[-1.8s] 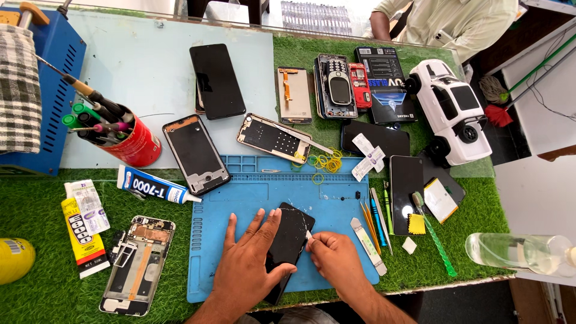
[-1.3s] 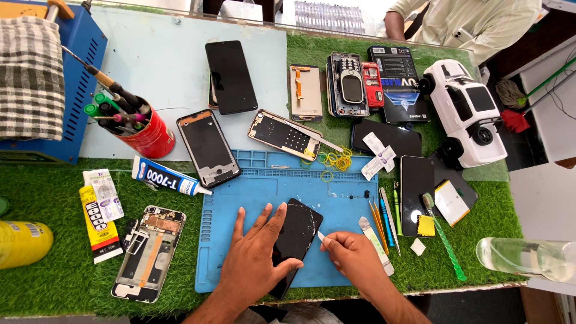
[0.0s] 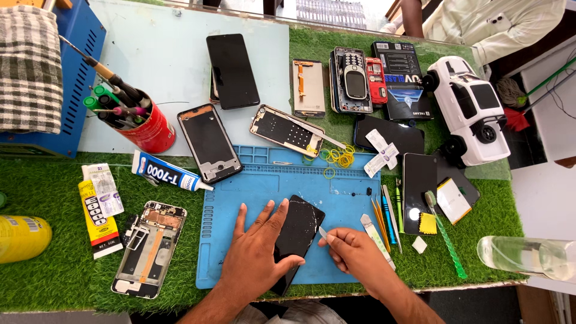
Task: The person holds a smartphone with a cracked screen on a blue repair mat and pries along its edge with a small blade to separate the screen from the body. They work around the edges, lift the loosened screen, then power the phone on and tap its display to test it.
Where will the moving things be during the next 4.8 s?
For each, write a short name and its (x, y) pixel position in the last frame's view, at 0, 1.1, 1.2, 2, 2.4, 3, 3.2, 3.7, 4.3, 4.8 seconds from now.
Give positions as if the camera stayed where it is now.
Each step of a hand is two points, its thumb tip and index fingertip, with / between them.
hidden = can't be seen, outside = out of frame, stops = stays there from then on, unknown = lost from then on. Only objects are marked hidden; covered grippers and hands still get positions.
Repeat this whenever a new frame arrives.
right hand: (329, 237)/(321, 248) (327, 234)/(322, 246) (331, 234)/(326, 246) (328, 235)/(328, 248) (324, 233)/(324, 245) (324, 231)/(322, 245) (321, 231)/(319, 246) (329, 233)/(326, 244) (322, 238)/(320, 245) (315, 233)/(314, 249)

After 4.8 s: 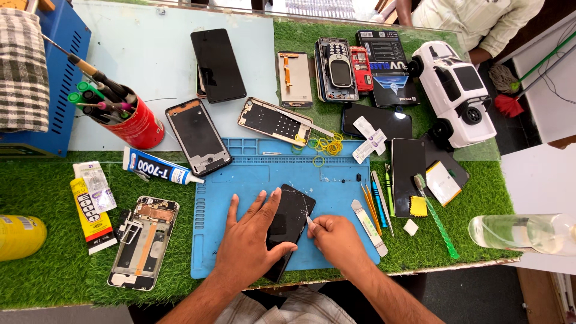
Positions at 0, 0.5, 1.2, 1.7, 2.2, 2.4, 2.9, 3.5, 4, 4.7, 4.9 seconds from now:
black smartphone with cracked screen: (285, 231) (286, 230) (284, 221) (296, 220) (290, 220) (293, 216) (287, 225) (297, 225) (297, 225) (308, 226) (301, 227)
small metal blade: (310, 221) (312, 220) (309, 207) (300, 202) (288, 217) (288, 214) (289, 209) (291, 201) stops
left hand: (296, 250)/(275, 192) (302, 266)/(283, 207) (298, 241)/(274, 199) (271, 207)/(257, 171) (266, 187)/(275, 189) (265, 198)/(276, 197) (256, 210)/(267, 199) (287, 230)/(272, 187) (288, 228)/(274, 187) (288, 227)/(283, 195) (288, 226)/(283, 195)
right hand: (310, 224)/(311, 240) (318, 226)/(312, 237) (314, 214)/(301, 222) (308, 206)/(306, 208) (309, 226)/(298, 218) (311, 239)/(300, 224) (302, 242)/(294, 229) (301, 206)/(296, 199) (303, 209)/(292, 200) (299, 205)/(289, 202) (304, 209)/(291, 202)

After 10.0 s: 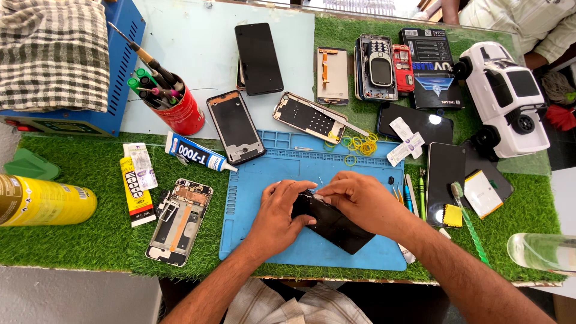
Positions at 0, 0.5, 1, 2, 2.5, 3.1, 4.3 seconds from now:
right hand: (328, 199)/(318, 195) (332, 199)/(325, 196) (333, 193)/(321, 193) (325, 193)/(322, 194) (332, 204)/(331, 199) (330, 206)/(323, 204) (332, 203)/(328, 204)

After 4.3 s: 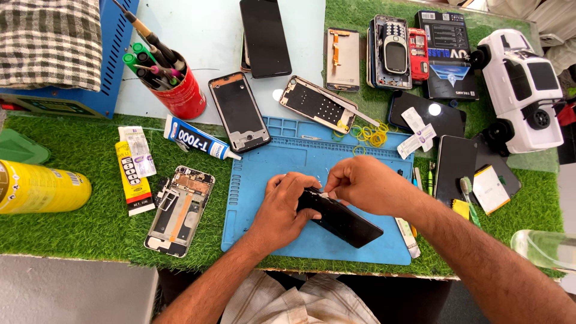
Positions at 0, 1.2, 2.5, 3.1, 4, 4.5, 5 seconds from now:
black smartphone with cracked screen: (339, 219) (328, 216) (331, 222) (325, 216) stops
small metal blade: (325, 194) (335, 208) (339, 203) (345, 196) (341, 199) (337, 199) (328, 202)
left hand: (320, 216)/(317, 187) (320, 217)/(317, 188) (308, 203)/(306, 200) (296, 200)/(302, 201) (301, 172)/(305, 162) (299, 191)/(289, 143) (318, 226)/(294, 172)
right hand: (335, 194)/(332, 195) (343, 219)/(336, 208) (343, 209)/(348, 202) (347, 202)/(353, 198) (342, 206)/(349, 201) (340, 206)/(344, 200) (333, 212)/(333, 201)

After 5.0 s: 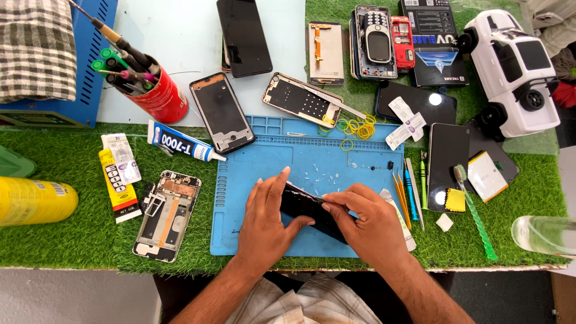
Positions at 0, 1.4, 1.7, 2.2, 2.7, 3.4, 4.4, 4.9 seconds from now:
black smartphone with cracked screen: (319, 214) (323, 212) (322, 211) (325, 213) (332, 213) (326, 213) (333, 207) (331, 207)
small metal blade: (321, 199) (330, 197) (325, 194) (314, 187) (317, 186) (316, 186) (320, 175) (315, 175)
left hand: (313, 224)/(285, 170) (321, 222)/(295, 172) (321, 221)/(295, 170) (323, 220)/(298, 168) (326, 219)/(300, 167) (326, 219)/(300, 166) (324, 214)/(295, 158) (325, 213)/(296, 157)
right hand: (327, 208)/(326, 198) (339, 202)/(335, 194) (333, 200)/(332, 193) (325, 193)/(316, 186) (328, 187)/(320, 184) (331, 192)/(320, 187) (329, 177)/(322, 172) (327, 174)/(318, 171)

